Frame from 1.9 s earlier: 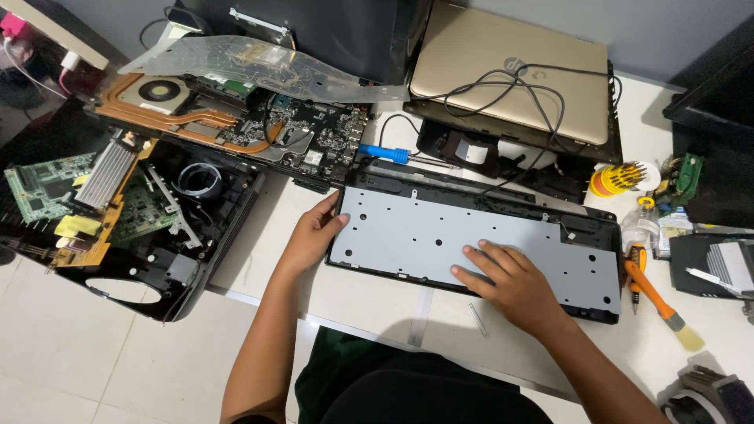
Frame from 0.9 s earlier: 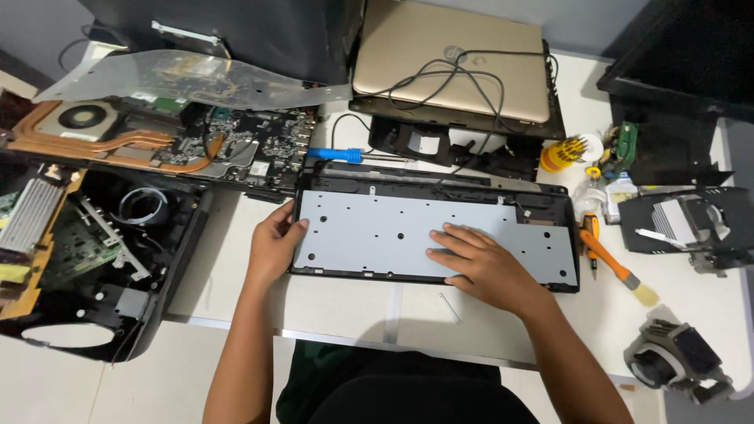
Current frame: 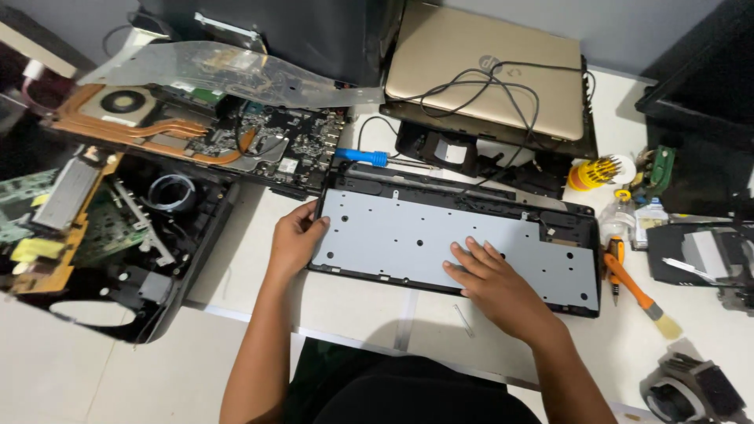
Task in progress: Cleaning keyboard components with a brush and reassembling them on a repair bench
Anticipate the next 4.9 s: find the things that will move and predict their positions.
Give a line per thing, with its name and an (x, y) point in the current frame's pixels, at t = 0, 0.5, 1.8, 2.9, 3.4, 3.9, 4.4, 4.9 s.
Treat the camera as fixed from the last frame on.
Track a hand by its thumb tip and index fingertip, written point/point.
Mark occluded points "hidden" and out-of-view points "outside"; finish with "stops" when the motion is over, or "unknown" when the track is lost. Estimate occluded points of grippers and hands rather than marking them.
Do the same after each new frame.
left hand: (326, 221)/(322, 205) (327, 219)/(320, 204) (384, 224)/(379, 195) (394, 201)/(392, 195) stops
right hand: (464, 291)/(445, 269) (468, 284)/(449, 269) (526, 219)/(529, 212) (527, 217)/(531, 212) (531, 217)/(534, 215) stops

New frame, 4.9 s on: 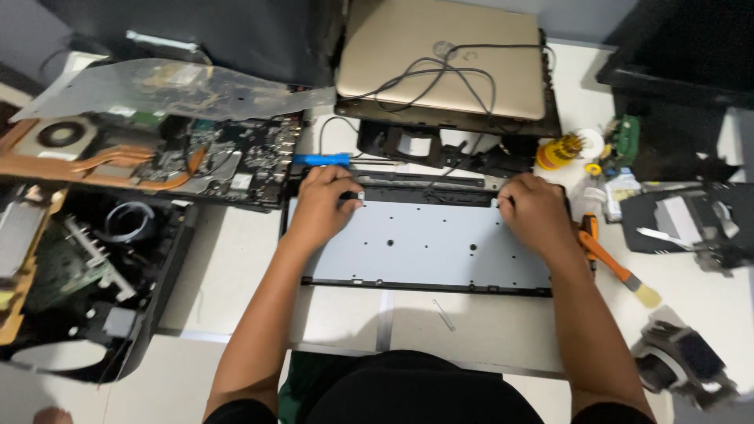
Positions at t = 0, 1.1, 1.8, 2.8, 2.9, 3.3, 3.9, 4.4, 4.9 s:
left hand: (358, 204)/(359, 192) (364, 214)/(361, 206) stops

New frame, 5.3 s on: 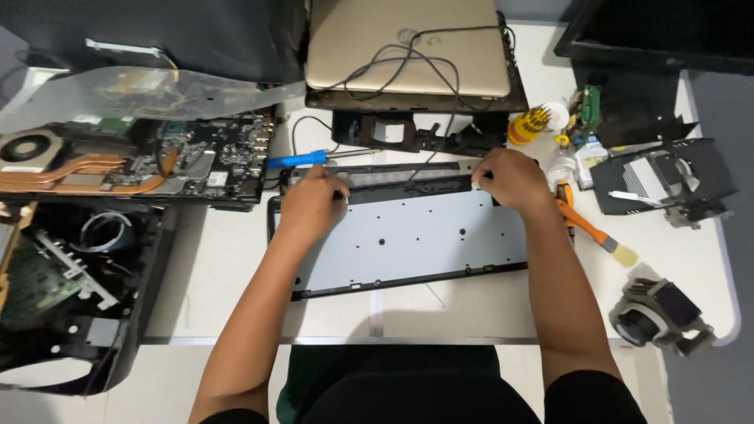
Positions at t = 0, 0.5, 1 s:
left hand: (342, 207)/(346, 198) (464, 249)/(463, 214) (464, 250)/(462, 213)
right hand: (480, 182)/(477, 181) (480, 178)/(479, 172) (554, 227)/(557, 223)

